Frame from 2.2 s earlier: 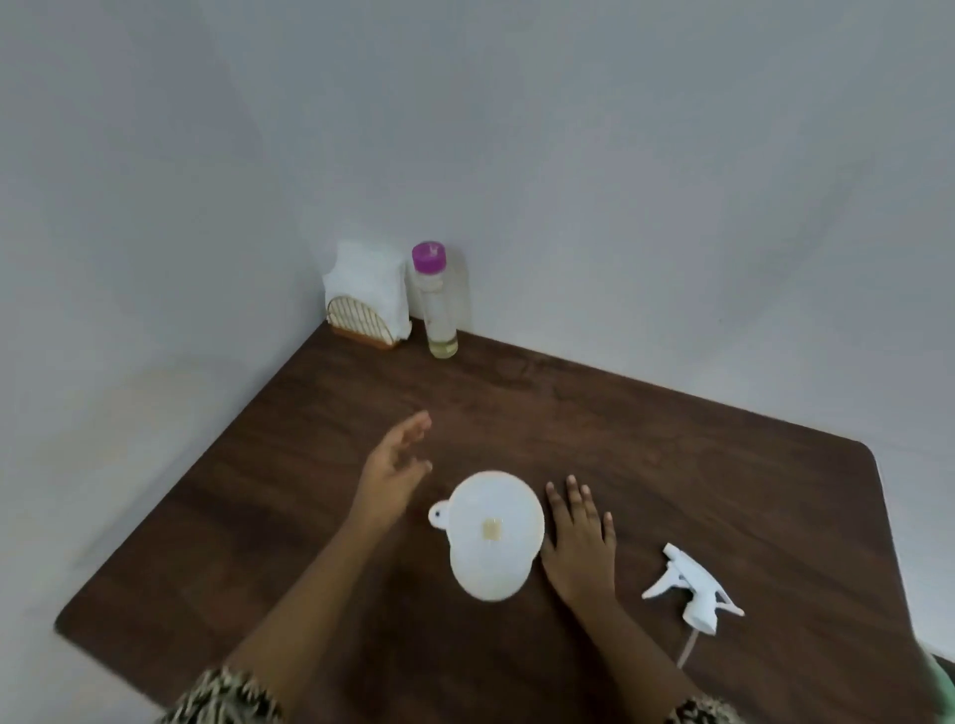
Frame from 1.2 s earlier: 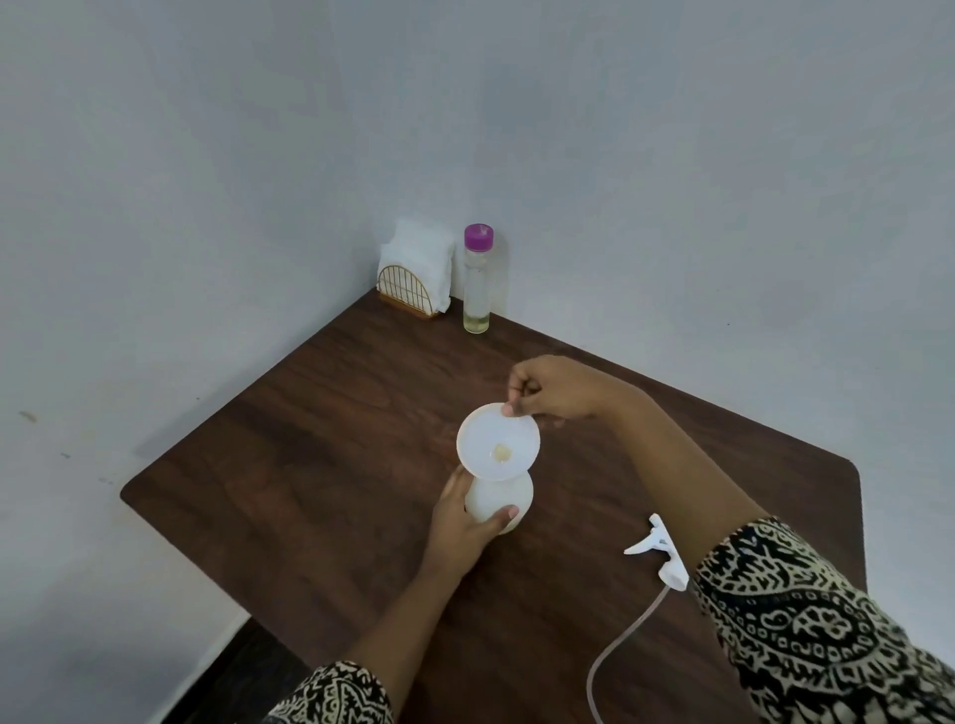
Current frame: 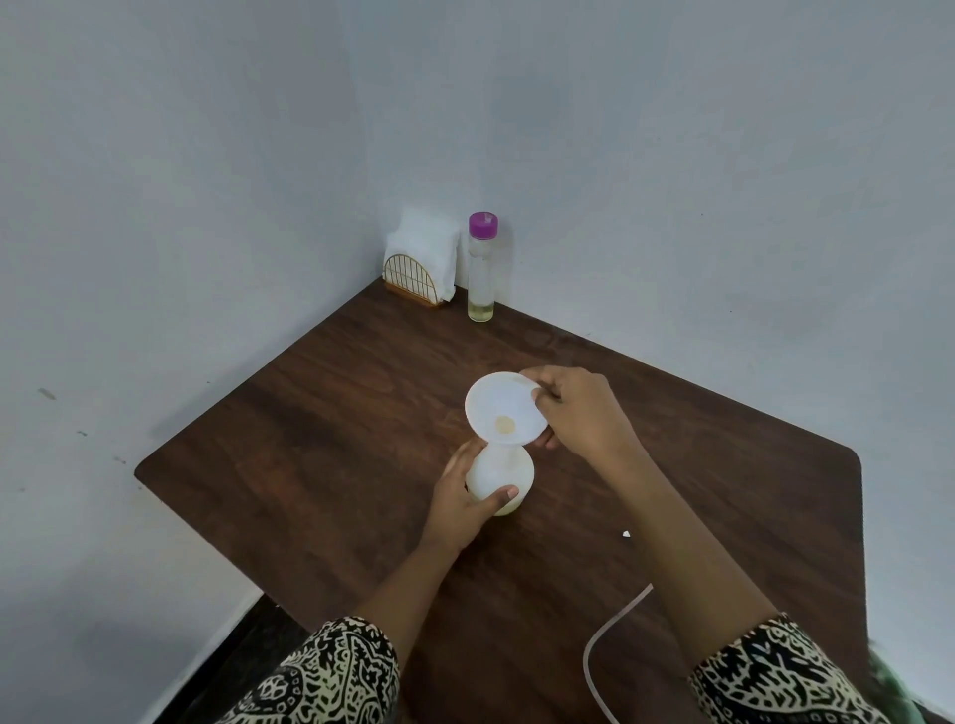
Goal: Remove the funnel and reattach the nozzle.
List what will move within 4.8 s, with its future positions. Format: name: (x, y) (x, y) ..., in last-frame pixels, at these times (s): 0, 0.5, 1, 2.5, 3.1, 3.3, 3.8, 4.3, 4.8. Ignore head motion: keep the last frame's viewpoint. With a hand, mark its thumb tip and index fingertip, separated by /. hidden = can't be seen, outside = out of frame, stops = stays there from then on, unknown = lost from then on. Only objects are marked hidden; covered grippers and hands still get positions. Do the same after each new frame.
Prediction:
white plastic funnel: (506, 409) (517, 394) (509, 402) (525, 324) stops
white trigger spray nozzle with tube: (627, 533) (627, 533) (627, 533) (627, 533) (627, 533) (627, 533) (627, 533) (670, 528) (670, 527)
left hand: (515, 485)/(485, 440) (515, 486)/(485, 438) (515, 484)/(485, 437) (472, 403)/(469, 382) (471, 410)/(467, 390) (471, 410)/(467, 389) (463, 401)/(459, 381) (548, 620)/(550, 662) (617, 681)/(612, 687)
right hand: (539, 388)/(525, 365) (553, 376)/(538, 354) (545, 385)/(533, 362) (546, 343)/(543, 334) (525, 342)/(548, 329) (515, 339)/(541, 318) (552, 355)/(567, 338) (681, 526)/(702, 532) (658, 537)/(692, 551)

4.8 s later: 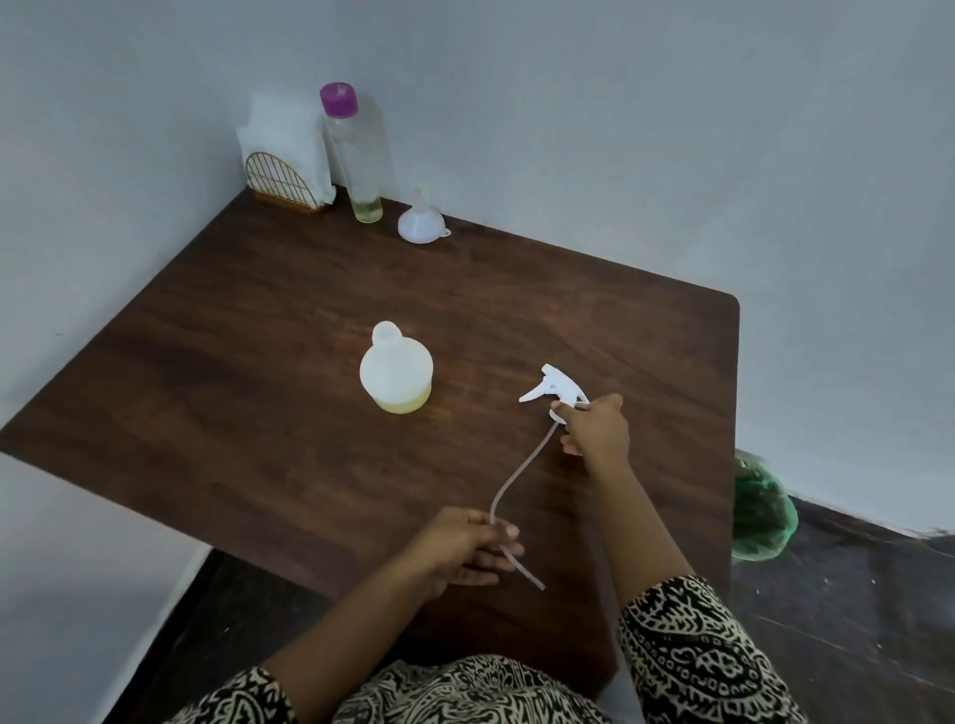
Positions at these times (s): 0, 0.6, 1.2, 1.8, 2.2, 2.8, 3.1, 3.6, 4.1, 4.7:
translucent spray bottle body: (397, 372) (397, 372) (397, 372) (399, 375) (403, 377) (405, 382) (402, 386) (391, 383) stops
white trigger spray nozzle with tube: (558, 390) (522, 231) (448, 64) (256, 98) (297, 259) (310, 288) (306, 283) (323, 293) (339, 303) (331, 297)
left hand: (517, 529)/(515, 534) (421, 402)/(429, 395) (372, 295)/(374, 289) (393, 344)/(390, 319) (399, 353)/(392, 330) (404, 366)/(400, 344) (403, 365)/(400, 339) (396, 365)/(400, 346) (388, 371)/(393, 356) (396, 370)/(399, 342)
right hand: (555, 403)/(586, 409) (547, 267)/(538, 273) (527, 170)/(521, 172) (437, 225)/(429, 202) (390, 323)/(391, 301) (375, 340)/(382, 323) (367, 338)/(395, 325) (366, 332)/(380, 307) (353, 338)/(384, 310) (343, 346)/(394, 290)

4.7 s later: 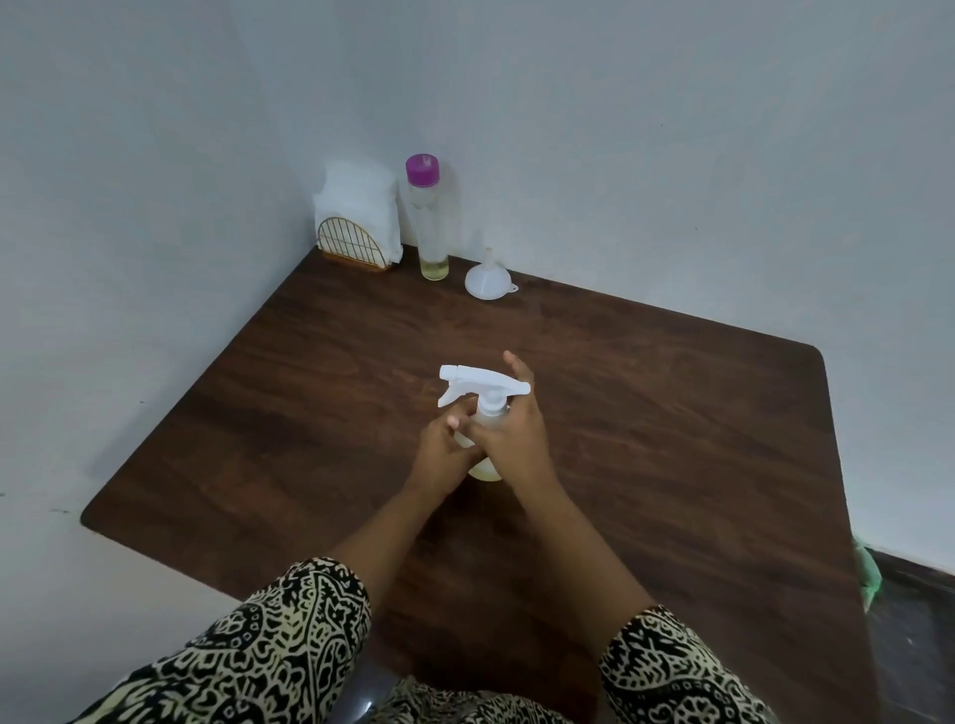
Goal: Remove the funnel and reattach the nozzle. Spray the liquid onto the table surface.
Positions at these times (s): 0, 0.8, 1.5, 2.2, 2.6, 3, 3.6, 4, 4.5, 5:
translucent spray bottle body: (482, 455) (486, 445) (487, 448) (477, 439) (491, 454) (570, 576) outside outside outside (654, 638)
white trigger spray nozzle with tube: (483, 385) (492, 379) (498, 381) (496, 371) (510, 382) (572, 464) (647, 574) (648, 596) (656, 598) (684, 569)
left hand: (500, 440)/(498, 409) (510, 451)/(492, 403) (506, 463)/(491, 407) (517, 433)/(483, 394) (485, 485)/(435, 421) (452, 527)/(408, 483) stops
right hand: (450, 418)/(496, 357) (483, 414)/(476, 391) (455, 413)/(458, 393) (466, 376)/(484, 399) (478, 408)/(496, 387) (548, 517)/(534, 464) (615, 601)/(619, 607) (611, 621)/(613, 615) (622, 616)/(629, 625) (645, 583)/(634, 556)

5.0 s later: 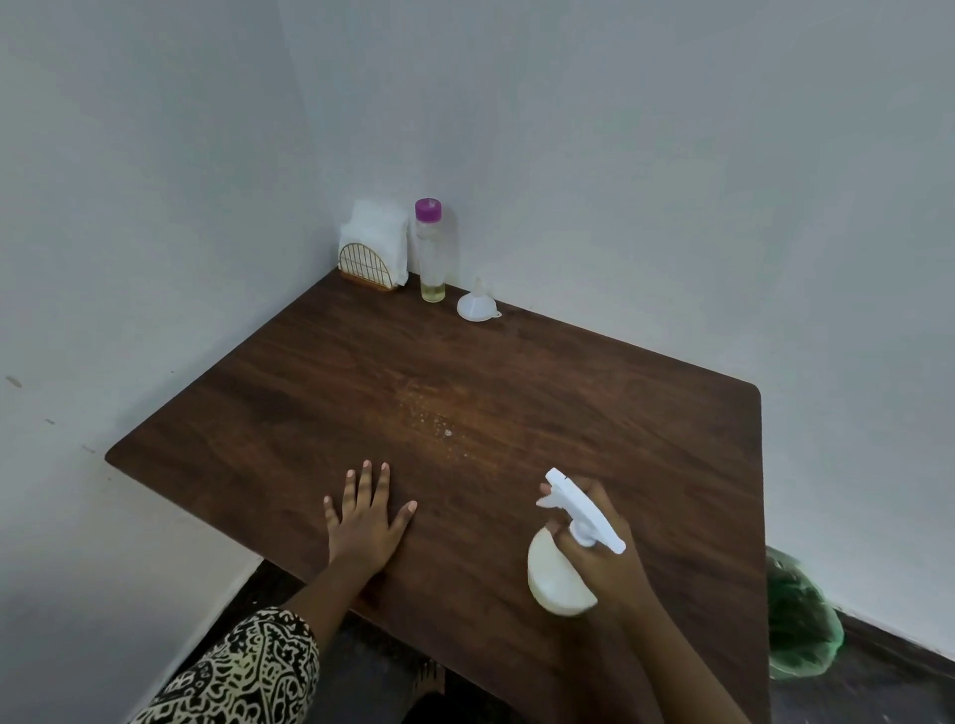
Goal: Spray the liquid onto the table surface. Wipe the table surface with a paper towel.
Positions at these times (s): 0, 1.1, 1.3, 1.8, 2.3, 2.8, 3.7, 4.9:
translucent spray bottle body: (558, 575) (530, 347) (532, 324) (532, 309) stops
white trigger spray nozzle with tube: (582, 511) (548, 295) (553, 273) (547, 260) (543, 250) stops
white paper towel: hidden hidden hidden hidden hidden hidden (386, 378) (470, 482)
left hand: (411, 499)/(380, 460) (493, 371)/(476, 334) (495, 374)/(480, 332) (496, 374)/(481, 331) (398, 316)/(389, 292) (323, 300)/(322, 285) (387, 371)/(399, 382) (380, 460)/(387, 437)
right hand: (555, 528)/(545, 500) (526, 325)/(550, 320) (528, 302)/(554, 297) (526, 292)/(548, 284) (460, 279)/(468, 272) (349, 230)/(359, 224) (398, 357)/(398, 359) (409, 502)/(467, 480)

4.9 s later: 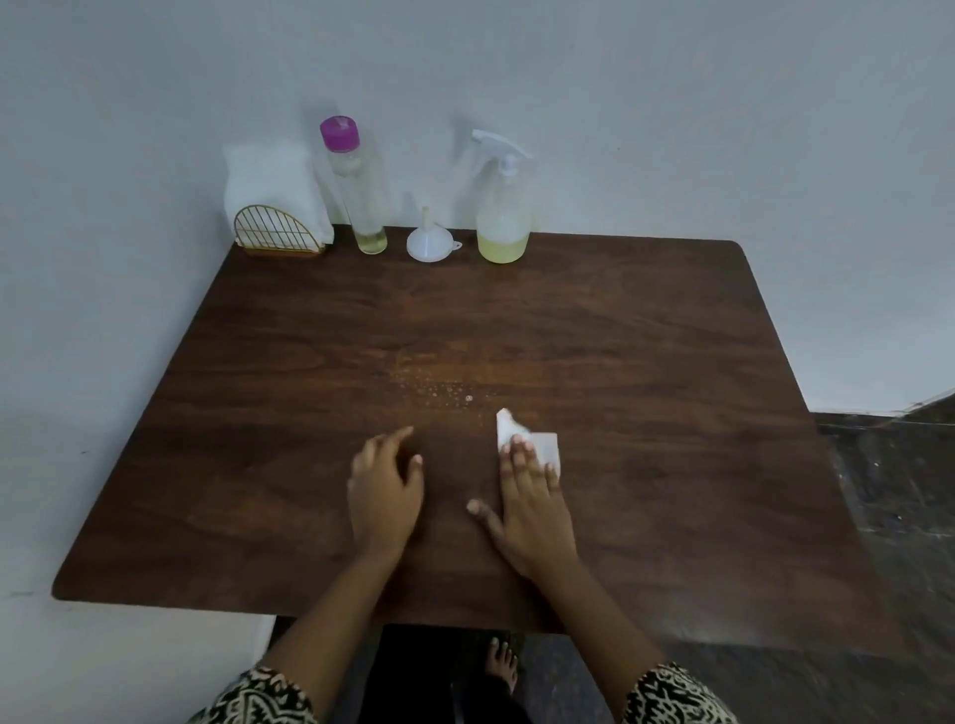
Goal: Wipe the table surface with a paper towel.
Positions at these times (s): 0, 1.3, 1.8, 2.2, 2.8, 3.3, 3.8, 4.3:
white paper towel: (527, 445) (467, 377) (491, 402) (678, 451) (597, 443) (479, 419) (482, 433) (486, 403)
left hand: (413, 458)/(409, 429) (374, 454)/(357, 429) (374, 454)/(357, 429) (374, 453)/(355, 429) (376, 457)/(358, 432) (371, 455)/(358, 429) (298, 417)/(291, 391) (282, 398)/(264, 376)
right hand: (478, 495)/(515, 441) (406, 416)/(459, 379) (438, 441)/(487, 404) (619, 483)/(671, 455) (541, 480)/(595, 450) (489, 409)/(489, 390) (422, 451)/(489, 427) (457, 402)/(520, 390)

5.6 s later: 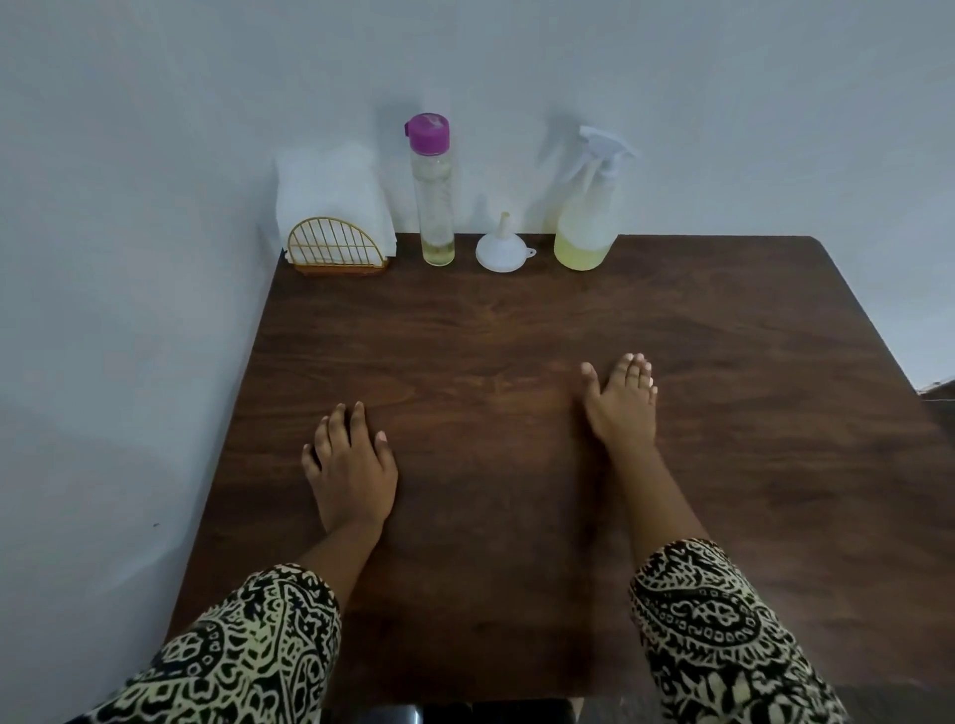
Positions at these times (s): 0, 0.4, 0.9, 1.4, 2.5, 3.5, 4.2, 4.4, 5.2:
white paper towel: (642, 369) (436, 363) (439, 372) (601, 393) (718, 501) (507, 424) (536, 368) (546, 361) (328, 347)
left hand: (376, 441)/(353, 414) (376, 442)/(355, 413) (370, 443)/(355, 414) (369, 441)/(355, 412) (367, 487)/(356, 454) (320, 444)/(299, 415) (301, 417)/(275, 393) (293, 416)/(269, 392) (249, 437)/(230, 396)
right hand: (587, 369)/(635, 361) (383, 389)/(428, 352) (391, 402)/(430, 361) (539, 407)/(596, 383) (653, 516)/(715, 493) (452, 462)/(504, 411) (481, 390)/(539, 360) (481, 365)/(539, 351) (291, 385)/(320, 336)

